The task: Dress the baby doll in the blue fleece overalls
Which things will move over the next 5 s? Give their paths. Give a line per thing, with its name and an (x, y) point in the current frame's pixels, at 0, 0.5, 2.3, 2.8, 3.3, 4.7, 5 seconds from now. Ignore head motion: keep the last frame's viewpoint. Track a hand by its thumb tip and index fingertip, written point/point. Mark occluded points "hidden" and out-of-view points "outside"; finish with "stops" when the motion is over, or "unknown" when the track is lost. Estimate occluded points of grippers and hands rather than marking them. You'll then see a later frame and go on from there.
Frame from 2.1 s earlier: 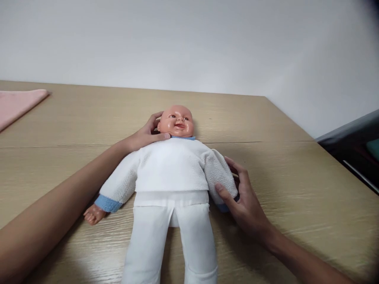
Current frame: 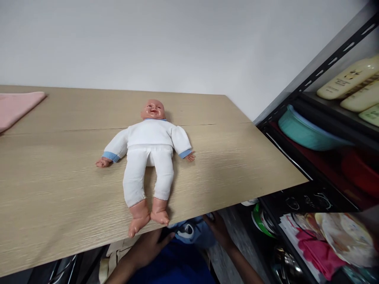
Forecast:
blue fleece overalls: (192, 233) (203, 239) (209, 264) (167, 227) (160, 219) (130, 212) (130, 218)
left hand: (175, 234)/(174, 220) (164, 232)/(164, 229) (184, 230)/(185, 214) (155, 199)/(136, 197) (152, 211)/(161, 176) (107, 260)/(145, 204) (106, 236)/(139, 214)
right hand: (202, 213)/(201, 211) (215, 221)/(213, 219) (188, 261)/(170, 265) (188, 225)/(179, 192) (162, 195)/(173, 178) (137, 194)/(136, 192) (146, 210)/(139, 199)

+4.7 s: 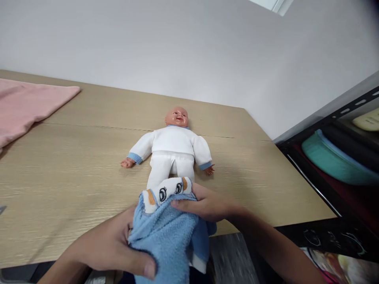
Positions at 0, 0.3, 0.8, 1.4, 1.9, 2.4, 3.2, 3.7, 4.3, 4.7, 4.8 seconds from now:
blue fleece overalls: (169, 229) (171, 235) (175, 251) (168, 261) (169, 228) (177, 207) (178, 193) (179, 189) (182, 179) (185, 182) (185, 180)
left hand: (151, 281)/(177, 220) (146, 252)/(169, 228) outside/(165, 231) (154, 264)/(157, 239) (156, 217)/(162, 202) (163, 193)/(166, 180) (162, 185)/(160, 175) (162, 188)/(160, 173) (167, 181)/(165, 169) (162, 161)/(159, 167) (162, 161)/(160, 166)
right hand: (170, 207)/(163, 202) (189, 231)/(171, 212) outside/(161, 248) outside/(159, 250) (175, 220)/(175, 200) (182, 198)/(178, 178) (181, 196)/(174, 174) (183, 186)/(181, 185) (184, 177)/(182, 167) (204, 173)/(205, 176) (207, 166)/(205, 170)

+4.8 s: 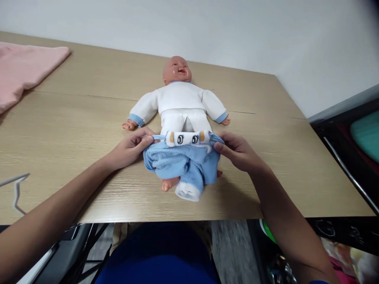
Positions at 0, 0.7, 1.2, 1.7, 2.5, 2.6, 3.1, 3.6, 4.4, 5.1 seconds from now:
blue fleece overalls: (183, 160) (193, 162) (192, 164) (194, 158) (198, 158) (199, 162) (204, 175) (204, 172) (198, 163) (194, 156)
left hand: (155, 137)/(156, 143) (207, 156)/(201, 156) (194, 168)/(190, 164) (186, 164)/(191, 167) (205, 163)/(204, 157) (207, 159)/(205, 156) (197, 169)/(206, 157) (201, 169)/(211, 151) (201, 163)/(214, 143) (209, 158)/(210, 154)
right hand: (212, 145)/(210, 150) (216, 170)/(216, 168) (215, 167)/(208, 165) (216, 160)/(204, 160) (205, 161)/(203, 147) (210, 158)/(211, 151) (219, 177)/(216, 173) (226, 176)/(225, 167) (212, 169)/(222, 163) (219, 157)/(216, 150)

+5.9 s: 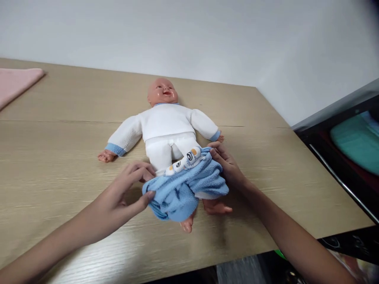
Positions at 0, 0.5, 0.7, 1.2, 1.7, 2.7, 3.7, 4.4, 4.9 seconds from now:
blue fleece overalls: (185, 185) (175, 174) (176, 171) (175, 156) (175, 152) (173, 160) (171, 154) (170, 157) (169, 161)
left hand: (155, 193)/(157, 188) (148, 152)/(146, 153) (150, 154)/(147, 155) (151, 132)/(147, 133) (149, 138)/(147, 137) (147, 147)/(145, 154) (141, 121)/(147, 130) (139, 122)/(138, 125) (138, 122)/(136, 123)
right hand: (210, 150)/(208, 153) (191, 151)/(190, 151) (191, 146)/(192, 144) (185, 132)/(189, 133) (193, 130)/(191, 127) (197, 139)/(190, 145) (189, 119)/(189, 124) (188, 125)/(189, 129) (191, 136)/(196, 145)

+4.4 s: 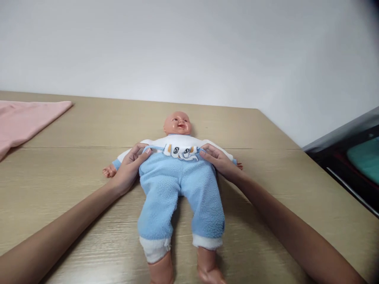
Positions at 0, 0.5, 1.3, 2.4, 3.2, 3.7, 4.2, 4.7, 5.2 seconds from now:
blue fleece overalls: (180, 185) (179, 188) (178, 185) (156, 181) (177, 186) (183, 188) (185, 187) (183, 191) (179, 190)
left hand: (152, 150)/(150, 151) (150, 149)/(147, 149) (137, 147)/(134, 150) (130, 163)/(122, 158) (136, 137)/(136, 141) (152, 140)/(154, 143) (151, 162)/(143, 151) (134, 168)/(139, 156) (142, 165)/(138, 157)
right hand: (198, 152)/(198, 154) (201, 162)/(205, 170) (199, 144)/(202, 141) (152, 140)/(141, 140) (149, 138)/(156, 142) (155, 137)/(162, 142) (149, 143)/(154, 142) (161, 136)/(162, 139) (189, 155)/(189, 155)

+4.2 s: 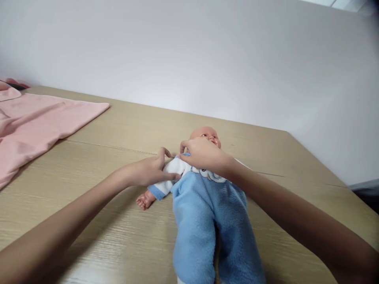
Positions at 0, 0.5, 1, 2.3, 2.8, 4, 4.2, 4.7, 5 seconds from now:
baby doll: (207, 178) (204, 181) (202, 179) (198, 188) (198, 184) (197, 182) (193, 182) stops
blue fleece overalls: (213, 211) (209, 214) (210, 214) (217, 221) (214, 220) (210, 216) (208, 217) (211, 219) (211, 220)
left hand: (181, 176)/(172, 162) (162, 179)/(166, 166) (169, 177)/(164, 166) (255, 191)/(255, 189) (248, 172)/(236, 170) (231, 158)/(228, 153) (225, 155)/(224, 152) (219, 160)/(221, 157) (226, 161)/(221, 158)
right hand: (180, 155)/(182, 155) (190, 149)/(190, 153) (225, 177)/(220, 175) (234, 185)/(241, 177) (253, 180)/(246, 181) unknown

